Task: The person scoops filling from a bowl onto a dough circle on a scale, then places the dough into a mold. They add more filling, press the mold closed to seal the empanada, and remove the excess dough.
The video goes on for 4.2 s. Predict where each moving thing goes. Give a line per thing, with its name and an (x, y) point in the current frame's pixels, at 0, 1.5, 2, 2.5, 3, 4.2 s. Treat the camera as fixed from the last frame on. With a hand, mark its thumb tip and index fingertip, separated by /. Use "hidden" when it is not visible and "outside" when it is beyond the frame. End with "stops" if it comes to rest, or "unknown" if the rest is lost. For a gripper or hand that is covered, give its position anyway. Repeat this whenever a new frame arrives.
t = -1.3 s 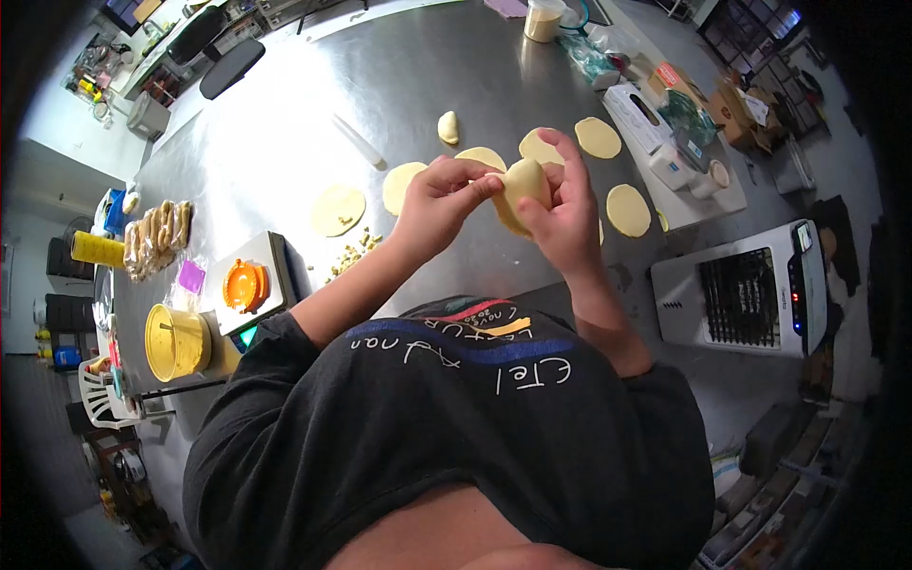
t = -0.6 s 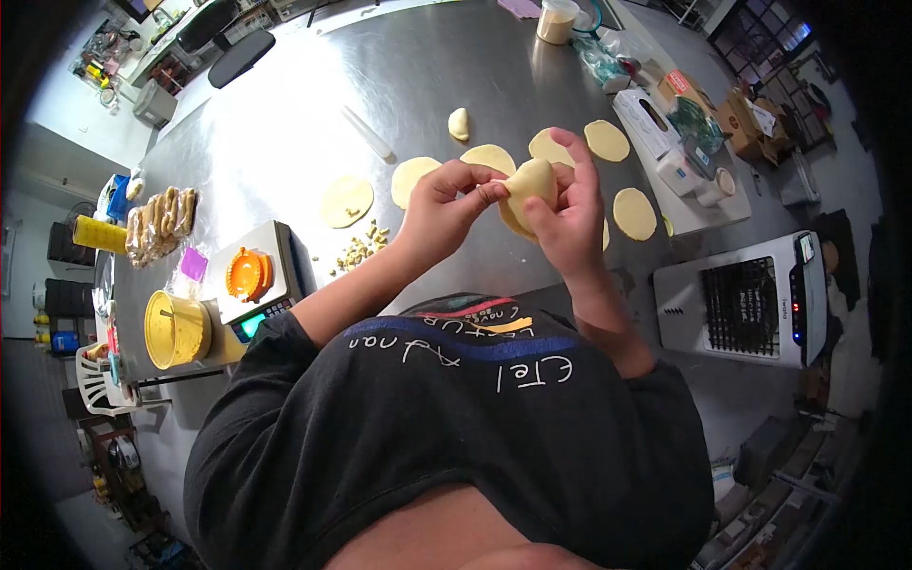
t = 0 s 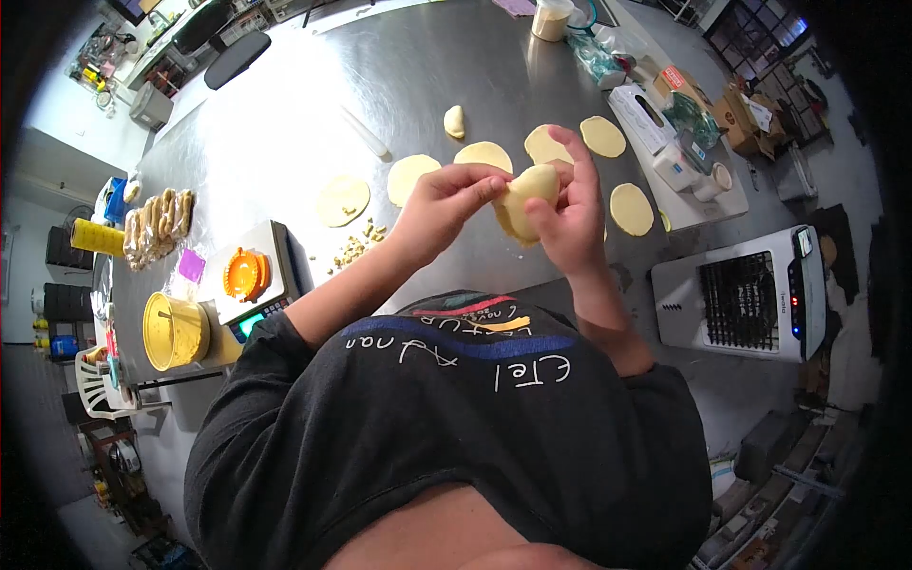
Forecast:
crimped empanada: (527, 199) (538, 203) (536, 198) (518, 197) (526, 189) (543, 168)
left hand: (496, 188)/(507, 184) (500, 201)/(510, 200) (501, 211)/(505, 202) (473, 190)/(487, 192) (489, 202)/(494, 192) (496, 184)/(500, 182)
right hand: (525, 200)/(551, 131) (541, 198)/(571, 140) (538, 193)/(574, 138) (514, 191)/(544, 133) (523, 181)/(552, 130) (545, 158)/(576, 119)

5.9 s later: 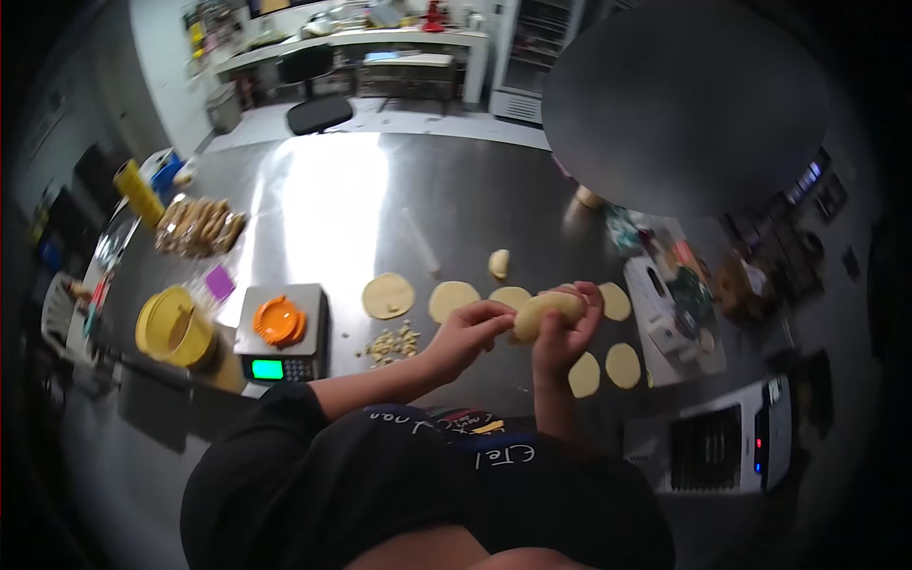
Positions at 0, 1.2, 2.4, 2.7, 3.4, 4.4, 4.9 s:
crimped empanada: (546, 312) (482, 319) (793, 339) (795, 329) (794, 315) (718, 285) (562, 245)
left hand: (508, 321)/(513, 318) (420, 305)/(436, 303) (676, 322)/(678, 314) (679, 312)/(679, 310) (665, 302)/(673, 305) (622, 299)/(624, 288) (516, 264)/(522, 257)
right hand: (551, 309)/(579, 285) (457, 298)/(493, 278) (730, 321)/(744, 310) (732, 316)/(743, 306) (718, 313)/(729, 293) (694, 294)/(698, 265) (568, 248)/(604, 230)

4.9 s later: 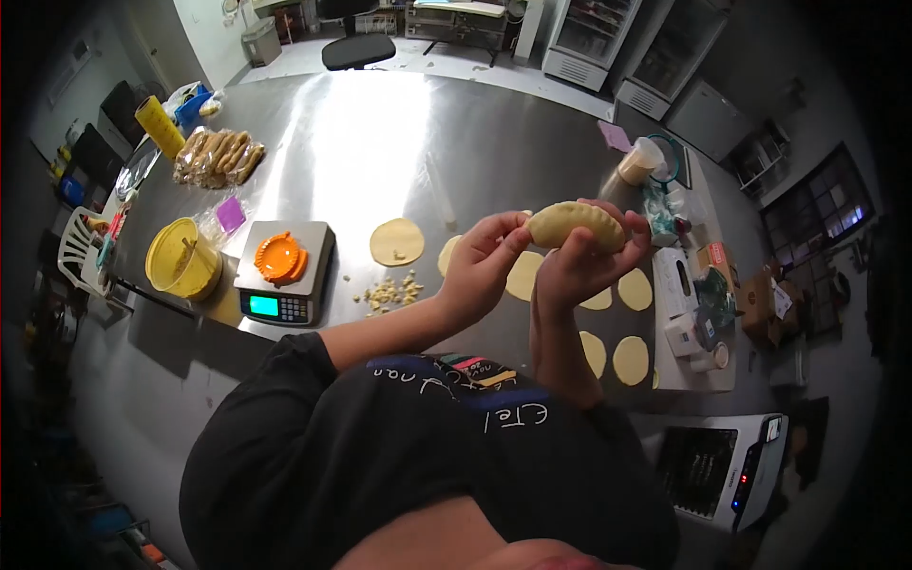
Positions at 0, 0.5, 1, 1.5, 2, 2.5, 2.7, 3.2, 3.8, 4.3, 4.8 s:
crimped empanada: (574, 224) (414, 183) (403, 189) (492, 243) (513, 336) (504, 335) stops
flat dough circle: (591, 353) (591, 353) (591, 353) (591, 353) (591, 353) (581, 357) (583, 361) (580, 361) (590, 368) (604, 310) (439, 286)
left hand: (522, 233)/(533, 226) (368, 206)/(378, 201) (362, 201)/(373, 196) (446, 234)/(468, 239) (511, 343)/(515, 335) (553, 341)/(557, 326) (581, 345)/(588, 329) (587, 345)/(584, 339) (602, 359)/(598, 353) (567, 295)/(585, 320) (396, 252)/(442, 244)
right hand: (587, 227)/(636, 214) (400, 175)/(464, 162) (385, 183)/(439, 171) (483, 236)/(519, 219) (581, 338)/(594, 325) (596, 345)/(594, 335) (598, 339)/(594, 334) (603, 342)/(601, 338) (608, 361)/(607, 357) (610, 329)/(608, 320) (478, 313)/(466, 319)

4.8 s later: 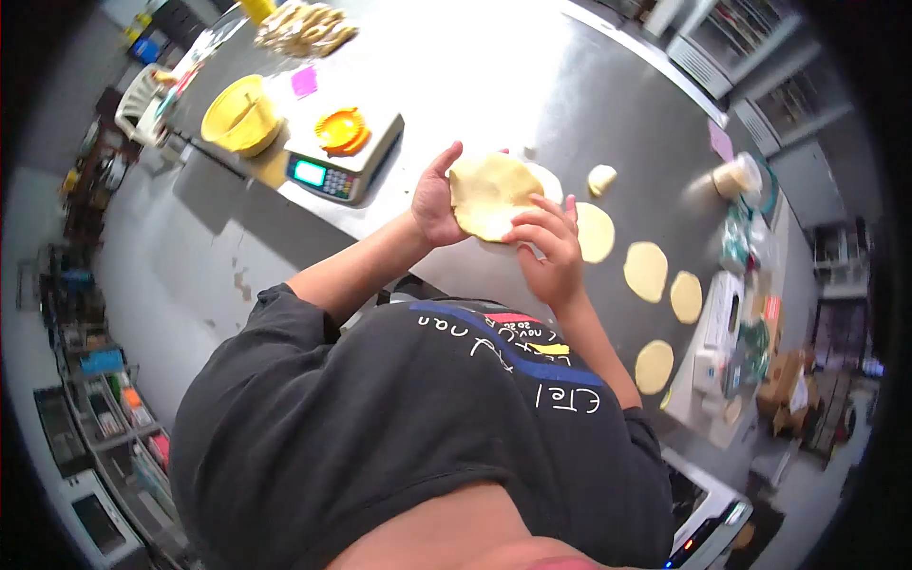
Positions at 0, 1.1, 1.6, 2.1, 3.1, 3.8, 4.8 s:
flat dough circle: (494, 195) (344, 127) stops
large metal spoon: hidden (244, 105) (244, 105) (244, 105) (244, 105) (233, 112) (222, 125)
left hand: (460, 145)/(513, 155) (327, 116)/(330, 120) (323, 117)/(327, 118) (327, 155)/(334, 128) (245, 104)/(250, 98) (208, 105)/(211, 107) (208, 107)/(213, 101)
right hand: (527, 241)/(512, 241) (351, 109)/(366, 97) (355, 120)/(370, 100) (352, 116)/(367, 99) (253, 129)/(248, 116) (240, 103)/(241, 104) (228, 114)/(230, 118)

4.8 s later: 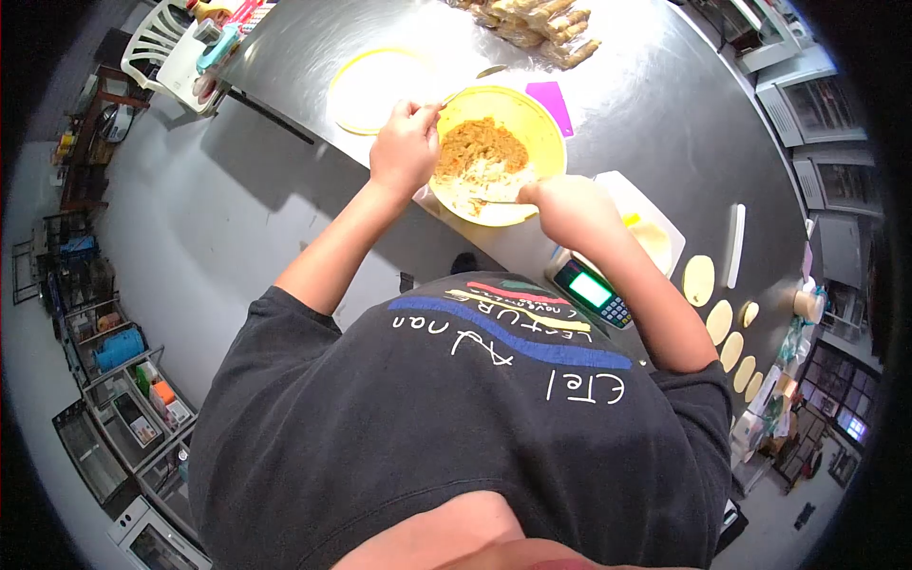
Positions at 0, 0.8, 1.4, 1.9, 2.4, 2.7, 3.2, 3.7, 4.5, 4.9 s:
large metal spoon: (502, 201) (657, 233) (681, 293) (687, 296) (704, 288) (704, 285) (692, 296) (704, 286) (688, 288) (686, 284)
small metal spoon: (459, 93) (567, 177) (653, 300) (650, 296) (652, 287) (653, 281) (647, 293) (637, 282) (633, 312) (624, 309)
left hand: (434, 125)/(441, 112) (540, 213)/(537, 200) (631, 322)/(626, 313) (633, 315)/(626, 307) (632, 305)/(627, 299) (632, 305)/(626, 296) (630, 310)/(626, 301) (622, 303)/(627, 303) (613, 327)/(628, 334) (603, 326)/(619, 331)
right hand: (546, 205)/(532, 202) (694, 272)/(680, 255) (703, 318)/(695, 302) (706, 317)/(695, 303) (725, 313)/(715, 298) (723, 314)/(715, 299) (711, 318)/(701, 305) (714, 324)/(710, 306) (701, 322)/(699, 305) (705, 320)/(697, 301)

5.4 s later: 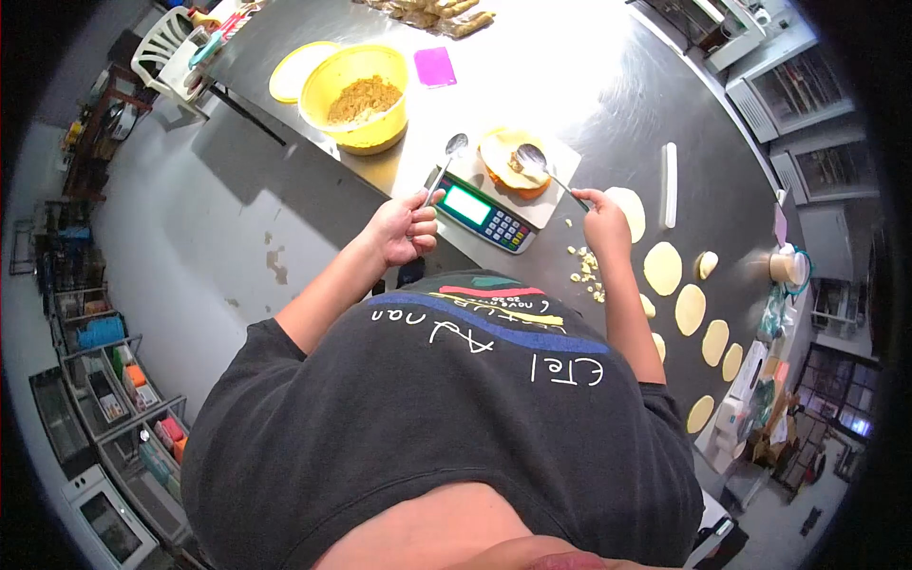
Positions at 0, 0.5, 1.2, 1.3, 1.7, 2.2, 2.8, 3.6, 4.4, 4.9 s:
large metal spoon: (554, 178) (539, 115) (349, 101) (347, 111) (376, 86) (373, 84) (550, 136) (577, 161) (577, 160) (584, 150)
small metal spoon: (443, 168) (396, 116) (304, 87) (305, 87) (306, 85) (312, 82) (372, 101) (505, 156) (522, 152) (506, 153)
left hand: (422, 193)/(440, 196) (366, 140)/(380, 155) (300, 114)/(313, 117) (300, 115)/(313, 118) (298, 113)/(315, 116) (301, 110)/(318, 107) (351, 122)/(364, 106) (469, 180)/(491, 162) (483, 176)/(503, 159) (476, 178)/(485, 163)
right hand: (596, 213)/(577, 196) (576, 170)/(565, 144) (364, 98)/(368, 101) (369, 107)/(371, 110) (426, 81)/(408, 79) (414, 85)/(401, 81) (591, 178)/(577, 156) (620, 191)/(604, 175) (620, 186)/(604, 173) (623, 183)/(609, 167)

